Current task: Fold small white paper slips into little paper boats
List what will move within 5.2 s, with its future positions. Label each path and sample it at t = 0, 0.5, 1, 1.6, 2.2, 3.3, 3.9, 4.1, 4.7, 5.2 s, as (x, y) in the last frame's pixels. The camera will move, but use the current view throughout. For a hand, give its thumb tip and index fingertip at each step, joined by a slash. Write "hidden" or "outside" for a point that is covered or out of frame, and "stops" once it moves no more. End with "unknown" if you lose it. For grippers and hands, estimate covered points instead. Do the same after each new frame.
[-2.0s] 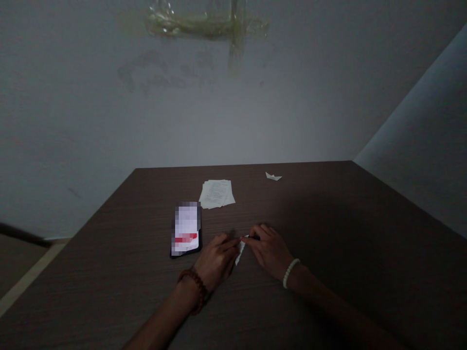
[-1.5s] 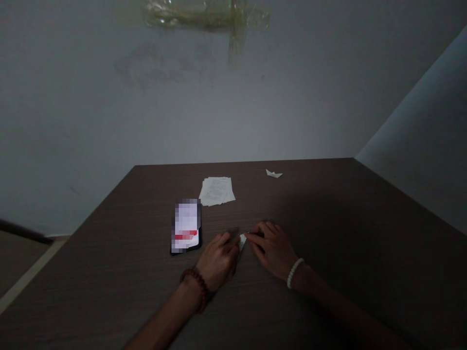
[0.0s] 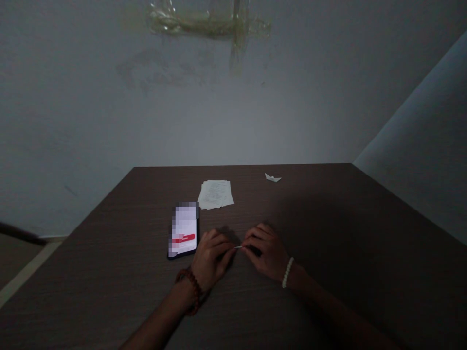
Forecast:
left hand: (235, 249)/(238, 252) (234, 251)/(239, 254) (232, 249)/(237, 252) (236, 253)/(237, 258) (236, 254)/(233, 260) (233, 250)/(235, 245) (233, 248)/(233, 253) (232, 247)/(230, 256) stops
right hand: (243, 247)/(243, 249) (245, 249)/(243, 250) (244, 249)/(243, 249) (244, 246)/(244, 250) (244, 245)/(245, 248) (244, 250)/(241, 241) (243, 243)/(242, 249) (243, 244)/(241, 248) (244, 244)/(239, 243) (246, 240)/(239, 239)

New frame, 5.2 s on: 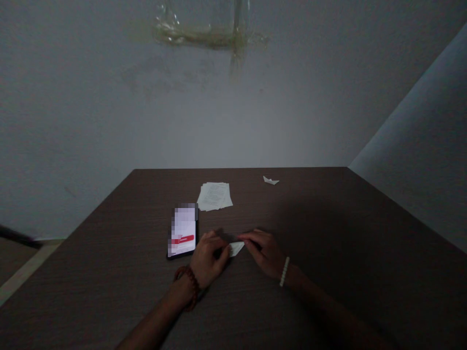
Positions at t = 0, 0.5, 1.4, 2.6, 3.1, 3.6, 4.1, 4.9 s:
left hand: (230, 246)/(228, 256) (232, 249)/(229, 258) (231, 251)/(232, 246) (228, 246)/(223, 258) (230, 248)/(225, 258) (228, 247)/(229, 251) (231, 250)/(231, 254) (227, 246)/(224, 255)
right hand: (245, 241)/(237, 240) (243, 245)/(238, 243) (252, 238)/(252, 244) (245, 243)/(245, 248) (244, 242)/(245, 247) (245, 245)/(242, 245) (245, 244)/(245, 251) (245, 244)/(246, 251)

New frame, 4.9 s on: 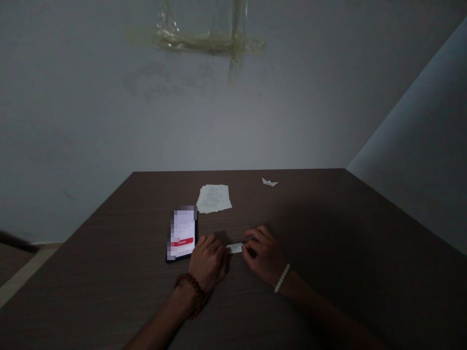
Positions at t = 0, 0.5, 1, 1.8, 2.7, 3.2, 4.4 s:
left hand: (226, 249)/(224, 258) (227, 248)/(222, 257) (229, 250)/(230, 250) (232, 247)/(231, 260) (231, 251)/(227, 266) (226, 242)/(226, 249) (220, 244)/(225, 239)

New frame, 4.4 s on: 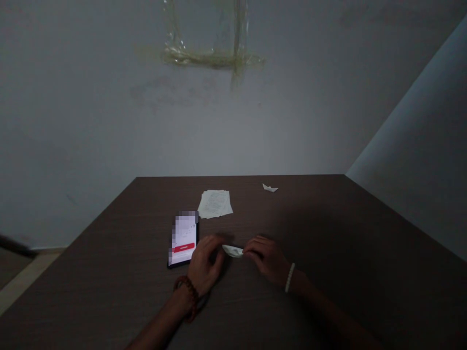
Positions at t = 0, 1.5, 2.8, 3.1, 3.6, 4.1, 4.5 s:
folded white paper boat: (233, 251) (268, 193) stops
white printed paper slip: hidden hidden hidden hidden (214, 205) (225, 210) (240, 248)
left hand: (221, 250)/(226, 245) (224, 254)/(230, 253) (221, 253)/(228, 251) (217, 254)/(226, 247) (218, 256)/(224, 251) (208, 243)/(212, 229) (207, 241)/(209, 229)
right hand: (246, 252)/(243, 256) (275, 192)/(274, 194) (273, 197)/(270, 197) (241, 207)/(240, 207) (218, 217)/(217, 219) (239, 214)/(237, 216) (255, 226)/(254, 229)

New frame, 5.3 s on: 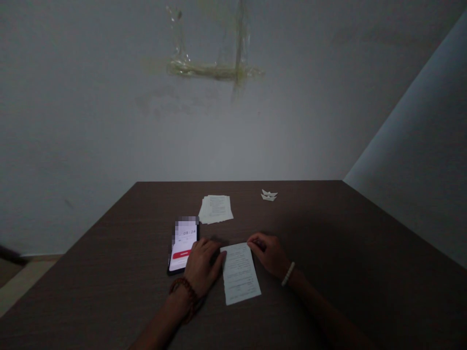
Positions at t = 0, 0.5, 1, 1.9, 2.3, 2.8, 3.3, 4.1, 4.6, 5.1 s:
white printed paper slip: (240, 272) (243, 281) (241, 280) (235, 273) (234, 267) (236, 256) (236, 250) (237, 254) (238, 254) (240, 258)
left hand: (223, 253)/(224, 249) (228, 257)/(231, 261) (225, 255)/(228, 259) (221, 251)/(223, 254) (219, 248)/(222, 251) (221, 250)/(222, 241) (222, 249)/(223, 249) (233, 265)/(225, 231) (236, 279)/(235, 240) (234, 274)/(237, 244)
right hand: (249, 244)/(248, 246) (240, 256)/(240, 257) (242, 253)/(241, 255) (249, 248)/(247, 247) (248, 253)/(247, 252) (249, 248)/(250, 248) (250, 246)/(250, 243) (249, 247)/(249, 247) stops

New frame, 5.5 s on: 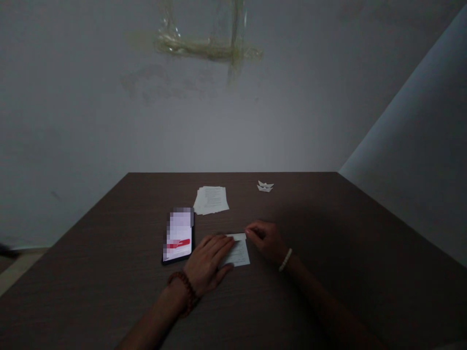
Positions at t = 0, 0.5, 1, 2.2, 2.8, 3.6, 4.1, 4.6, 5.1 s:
white printed paper slip: (236, 250) (236, 253) (236, 253) (237, 254) (237, 255) (237, 258) (237, 259) stops
left hand: (230, 264)/(237, 242) (229, 267)/(238, 250) (229, 265)/(234, 245) (229, 263)/(236, 251) (229, 263)/(234, 257) (231, 268)/(237, 255) (231, 269)/(236, 258) (231, 268)/(236, 259) (232, 269)/(236, 263)
right hand: (247, 232)/(245, 235) (242, 244)/(238, 237) (242, 245)/(239, 239) (242, 244)/(239, 242) (240, 246)/(239, 244) (240, 250)/(237, 246) (241, 254)/(237, 247) (242, 257)/(238, 249) (241, 259)/(239, 250)

